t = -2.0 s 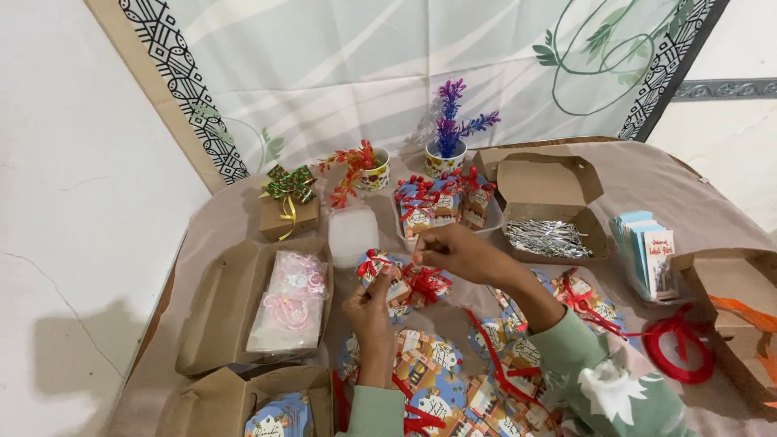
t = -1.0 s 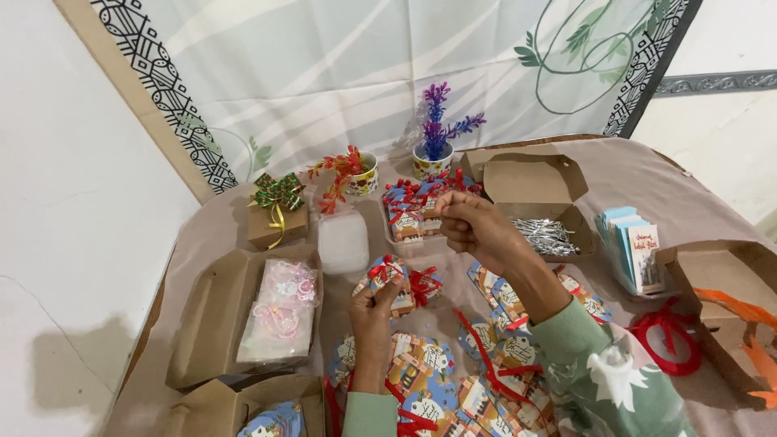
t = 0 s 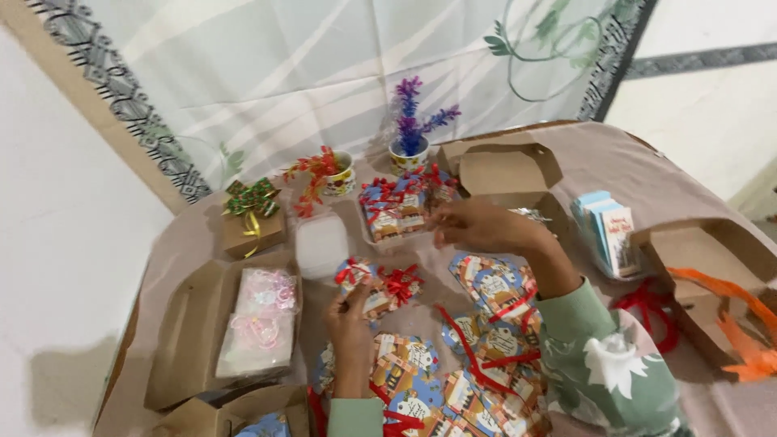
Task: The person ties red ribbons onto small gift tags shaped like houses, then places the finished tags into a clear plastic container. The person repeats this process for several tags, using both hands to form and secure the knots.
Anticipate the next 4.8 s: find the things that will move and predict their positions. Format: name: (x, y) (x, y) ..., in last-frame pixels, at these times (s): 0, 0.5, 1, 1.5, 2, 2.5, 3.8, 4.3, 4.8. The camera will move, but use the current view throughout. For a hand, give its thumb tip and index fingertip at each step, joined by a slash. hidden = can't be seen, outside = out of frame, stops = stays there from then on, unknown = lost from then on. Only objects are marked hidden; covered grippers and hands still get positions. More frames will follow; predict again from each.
house-print gift tag with red bow: (356, 278) (353, 277) (356, 276) (359, 277) (356, 281) (360, 296) (353, 294) (372, 299) (365, 296)
left hand: (369, 279)/(374, 279) (367, 278)/(370, 306) (369, 278)/(371, 279) (372, 279)/(377, 290) (368, 282)/(372, 286) (367, 291)/(377, 271) (355, 289)/(368, 282) (378, 295)/(390, 289) (371, 293)/(380, 286)
right hand: (434, 234)/(425, 230) (547, 193)/(534, 186) (505, 254)/(509, 261) (529, 264)/(523, 269) (542, 283)/(534, 281) (526, 283)/(530, 282) (417, 270)/(414, 285) (407, 310)/(396, 301) (428, 248)/(427, 260)

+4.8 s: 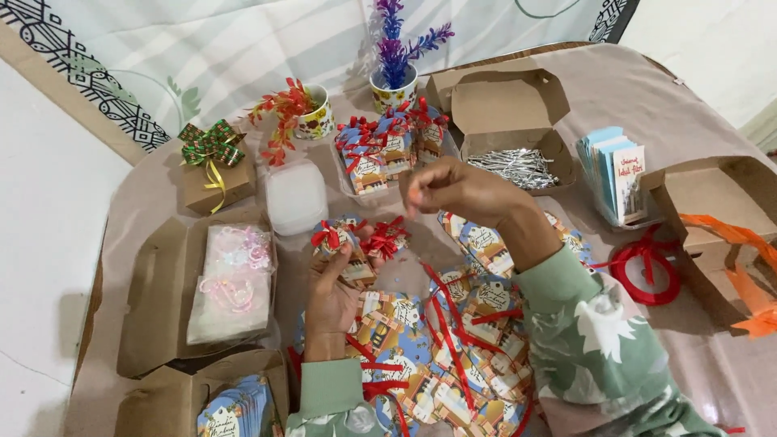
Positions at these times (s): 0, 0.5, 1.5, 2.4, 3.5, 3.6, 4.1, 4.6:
left hand: (347, 247)/(357, 240) (351, 255)/(360, 252) (355, 244)/(351, 248) (346, 244)/(352, 247) (341, 249)/(353, 246) (336, 251)/(351, 246) (334, 246)/(351, 241) (330, 242)/(349, 231)
right hand: (408, 198)/(407, 212) (403, 206)/(381, 192) (376, 235)/(377, 235) (378, 218)/(380, 222) (385, 233)/(390, 237) (384, 234)/(387, 237) (389, 204)/(390, 209) (405, 241)/(370, 194)

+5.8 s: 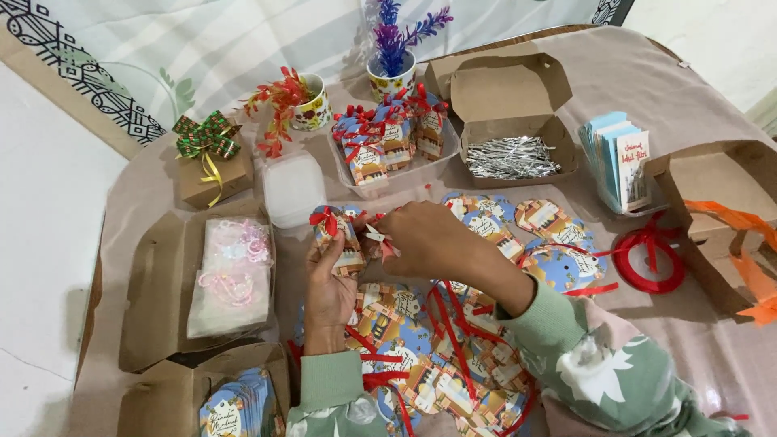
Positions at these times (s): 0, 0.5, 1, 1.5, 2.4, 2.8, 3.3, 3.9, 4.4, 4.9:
house-print gift tag with red bow: (338, 239) (344, 239) (335, 238) (344, 234) (366, 236) (366, 238) (368, 239) (372, 212) (433, 125) (431, 121)
small pink scissors: (381, 240) (384, 241) (408, 220) (442, 219) hidden hidden hidden (447, 223) stops
left hand: (341, 233)/(345, 219) (355, 231)/(348, 224) (340, 232)/(349, 220) (348, 234)/(348, 233) (375, 228)/(367, 220) (362, 229)/(364, 235) (370, 229)/(365, 233) (354, 223)/(349, 216) (341, 227)/(340, 217) (342, 228)/(342, 218)
right hand: (386, 264)/(381, 234) (389, 259)/(380, 231) (421, 231)/(399, 203) (453, 221)/(450, 215) (375, 216)/(373, 219) (370, 218)/(366, 219) (370, 213)/(365, 213) (396, 205)/(390, 209) (457, 114)/(454, 112) (449, 126)/(447, 130)

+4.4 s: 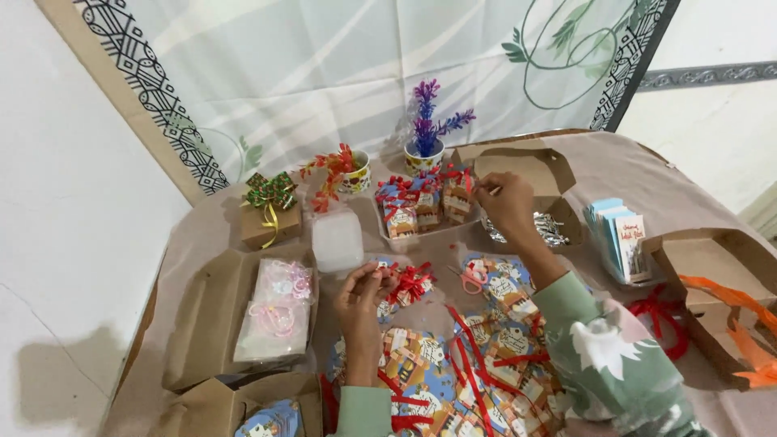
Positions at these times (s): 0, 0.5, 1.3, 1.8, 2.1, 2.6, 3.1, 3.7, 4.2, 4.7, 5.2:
small pink scissors: (469, 279) (469, 279) (469, 279) (460, 274) (453, 271) (480, 281) stops
house-print gift tag: hidden hidden hidden hidden hidden hidden (397, 340) (397, 340) (399, 338) (411, 318) (406, 275)
silver twist tie: hidden hidden hidden hidden hidden hidden hidden (505, 206) (505, 199) (449, 243) hidden
left hand: (378, 273)/(377, 264) (379, 274)/(379, 266) (377, 274)/(379, 267) (372, 273)/(375, 266) (373, 273)/(377, 266) (376, 274)/(377, 266) (385, 273)/(388, 266) (394, 347)/(393, 327) (386, 341)/(385, 324) (390, 311)/(398, 305) (384, 280)/(382, 276)
right hand: (479, 189)/(477, 188) (471, 199)/(469, 202) (485, 189)/(483, 188) (463, 284)/(461, 264) (459, 282)/(454, 262) (456, 248)/(450, 243) (524, 230)/(524, 234) (528, 215)/(525, 215) (520, 211)/(515, 210) (468, 257)/(451, 241) (434, 256)/(427, 266)

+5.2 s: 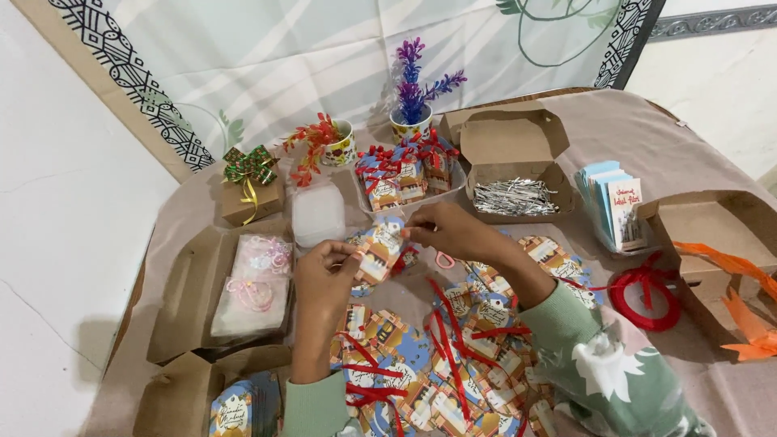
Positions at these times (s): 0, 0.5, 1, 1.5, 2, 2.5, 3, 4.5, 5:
house-print gift tag: (379, 251) (390, 263) (398, 273) (410, 311) stops
silver twist tie: hidden hidden hidden hidden hidden (366, 285) (360, 275) (379, 236) (370, 244)
left hand: (357, 257)/(357, 252) (375, 260)/(374, 255) (379, 263)/(376, 258) (384, 305)/(387, 294) (386, 303)/(379, 293) (384, 297)/(379, 292) (384, 272)/(377, 265) (367, 249)/(360, 242) (370, 247)/(361, 237)
right hand: (409, 230)/(404, 241) (407, 240)/(401, 244) (404, 247)/(403, 252) (416, 235)/(407, 243) (415, 255)/(411, 255) (413, 254)/(406, 248) (404, 246)/(405, 251) (394, 244)/(391, 220) (385, 256)/(377, 250)

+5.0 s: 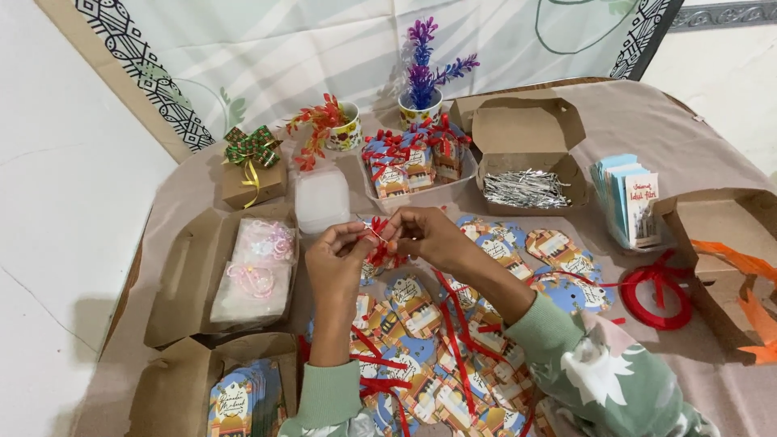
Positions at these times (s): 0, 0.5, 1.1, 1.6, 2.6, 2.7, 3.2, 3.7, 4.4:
small red ribbon bow: (379, 229) (379, 229) (381, 228) (398, 237) (389, 231) stops
left hand: (376, 237)/(366, 225) (374, 235)/(362, 224) (371, 235)/(359, 223) (391, 245)/(376, 228) (382, 237)/(374, 223) (384, 239)/(377, 224) (384, 243)/(379, 235) stops

